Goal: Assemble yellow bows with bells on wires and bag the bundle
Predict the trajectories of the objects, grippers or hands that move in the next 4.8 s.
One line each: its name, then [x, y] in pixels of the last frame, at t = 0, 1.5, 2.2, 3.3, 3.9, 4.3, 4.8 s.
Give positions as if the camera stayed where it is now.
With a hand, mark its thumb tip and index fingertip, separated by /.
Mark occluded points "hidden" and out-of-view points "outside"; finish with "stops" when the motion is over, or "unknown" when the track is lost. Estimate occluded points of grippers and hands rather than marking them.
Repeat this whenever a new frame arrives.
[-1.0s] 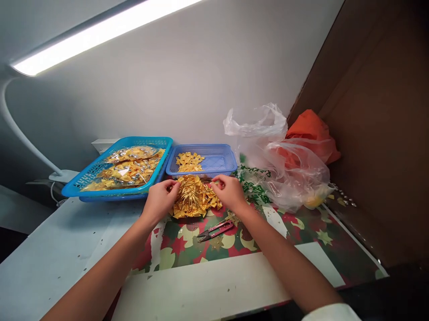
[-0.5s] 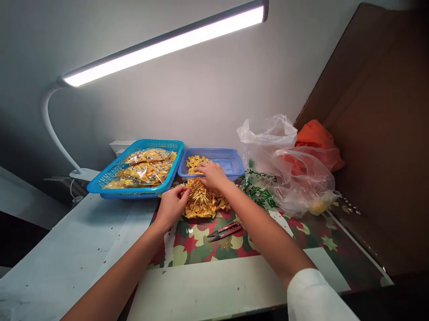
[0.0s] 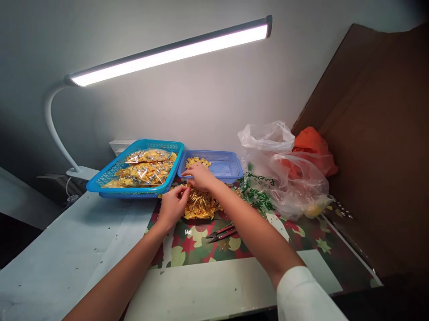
left hand: [190, 190]/[191, 193] [170, 180]/[159, 180] [175, 175]/[179, 171] [182, 180]/[190, 174] [186, 182]/[192, 176] [187, 178]/[190, 175] [189, 180]/[189, 177]
right hand: [189, 182]/[183, 179] [185, 186]/[186, 188] [186, 183]/[187, 185] [189, 181]/[188, 185] [188, 181]/[188, 184] [190, 180]/[189, 182] [242, 193]/[238, 195]

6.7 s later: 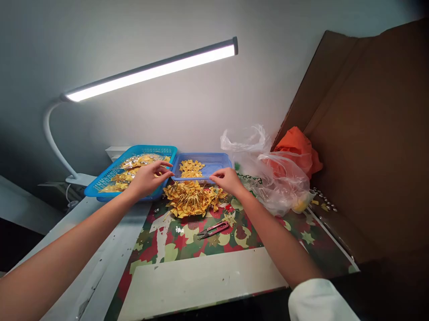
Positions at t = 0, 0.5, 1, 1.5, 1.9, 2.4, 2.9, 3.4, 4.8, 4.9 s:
bundle of yellow bows with bells on a string: [190, 199] [191, 205] [192, 206] [186, 206] [183, 204] [182, 204] [183, 205] [184, 206] [189, 208] [189, 208]
left hand: [174, 173]/[170, 168] [190, 177]/[190, 177] [198, 185]/[199, 184] [195, 190]/[194, 194] [191, 190]/[191, 194] [190, 192]/[189, 195] [191, 192]/[190, 197] [193, 190]/[193, 194] [201, 192]/[193, 201] [201, 192]/[194, 202]
right hand: [210, 177]/[209, 181] [196, 175]/[195, 179] [205, 180]/[204, 180] [227, 200]/[224, 200] [232, 187]/[228, 187] [232, 185]/[228, 184] [229, 180]/[228, 181] [215, 192]/[219, 193] [209, 184]/[210, 187] [209, 184]/[209, 187]

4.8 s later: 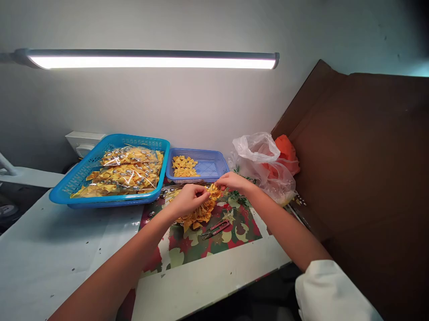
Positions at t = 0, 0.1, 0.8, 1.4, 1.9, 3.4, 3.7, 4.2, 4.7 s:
bundle of yellow bows with bells on a string: [197, 210] [197, 211] [196, 211] [195, 209] [195, 203] [197, 201] [202, 200] [200, 178] [216, 188]
left hand: [210, 194]/[202, 203] [211, 194]/[202, 204] [210, 193]/[203, 203] [208, 190]/[206, 198] [196, 180]/[198, 176] [184, 163]/[186, 165] [197, 166]/[197, 161] [207, 131]/[212, 126] [221, 154]/[224, 149]
right hand: [215, 185]/[217, 188] [215, 185]/[216, 189] [213, 185]/[212, 189] [212, 186]/[209, 188] [220, 175]/[220, 175] [212, 166]/[211, 158] [208, 161]/[211, 154] [226, 128]/[231, 118] [223, 144]/[228, 137]

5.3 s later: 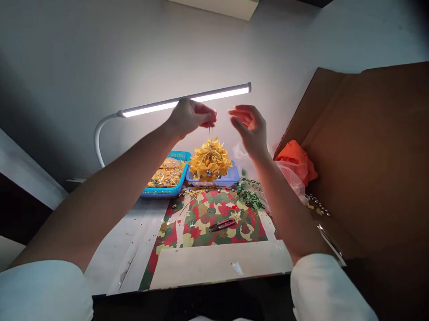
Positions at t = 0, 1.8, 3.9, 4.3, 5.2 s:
bundle of yellow bows with bells on a string: [210, 160] [206, 198] [219, 210] [209, 192] [202, 197]
left hand: [217, 115]/[217, 115] [212, 153]/[210, 153] [234, 174]/[238, 174] [194, 152]/[192, 152] [189, 157]/[183, 157]
right hand: [234, 122]/[235, 113] [206, 221]/[204, 217] unknown

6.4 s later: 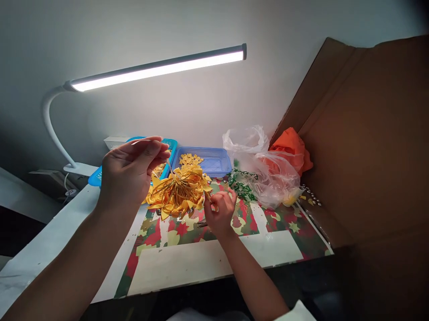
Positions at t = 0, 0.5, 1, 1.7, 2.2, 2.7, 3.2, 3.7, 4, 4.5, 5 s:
bundle of yellow bows with bells on a string: [179, 192] [176, 198] [181, 199] [184, 203] [178, 203] [184, 202] [183, 205] stops
single yellow bow with gold loop: hidden [220, 214] [209, 185] [192, 173] [188, 176] [177, 202] [163, 234] [163, 234] [142, 251] [110, 234] [113, 212]
left hand: [164, 143]/[158, 142] [178, 158]/[176, 157] [185, 171]/[184, 171] [187, 172]/[189, 172] [185, 177]/[188, 174] [180, 178]/[181, 175] [170, 186]/[170, 184] [132, 269]/[128, 248] [144, 269]/[146, 269] [102, 243]/[110, 242] [126, 215]/[129, 208]
right hand: [209, 197]/[209, 206] [213, 200]/[217, 207] [212, 181]/[203, 174] [184, 178]/[187, 167] [182, 184]/[180, 173] [188, 180]/[189, 182] [194, 182]/[198, 185] [201, 186]/[204, 189] [201, 188]/[205, 192] [207, 188]/[209, 194] [201, 190]/[199, 194]

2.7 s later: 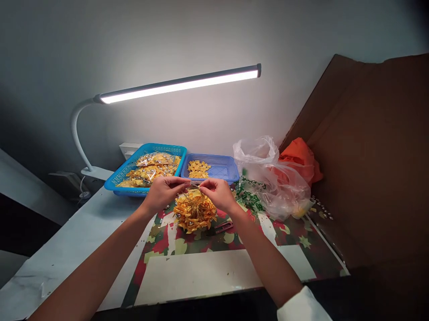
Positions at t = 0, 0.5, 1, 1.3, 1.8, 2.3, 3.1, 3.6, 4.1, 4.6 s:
bundle of yellow bows with bells on a string: [195, 210] [193, 212] [189, 214] [190, 214] [191, 213] [189, 212] [186, 214] [185, 214] [185, 210] [191, 215]
single yellow bow with gold loop: [187, 210] [173, 242] [173, 242] [152, 258] [124, 239] [128, 217] [118, 229] [119, 230] [130, 225] [192, 200]
left hand: [192, 185]/[192, 183] [182, 193]/[181, 191] [141, 276]/[139, 254] [152, 278]/[154, 277] [115, 248]/[122, 246] [138, 220]/[140, 213] [131, 233]/[131, 229] [129, 234]/[129, 233] [139, 228]/[142, 227] [195, 201]/[196, 201]
right hand: [200, 188]/[199, 190] [205, 190]/[207, 193] [210, 194]/[213, 197] [210, 196]/[214, 200] [216, 196]/[218, 202] [210, 198]/[208, 202] [191, 208]/[199, 206] [195, 206]/[197, 210] [199, 194]/[203, 199] [194, 199]/[196, 206]

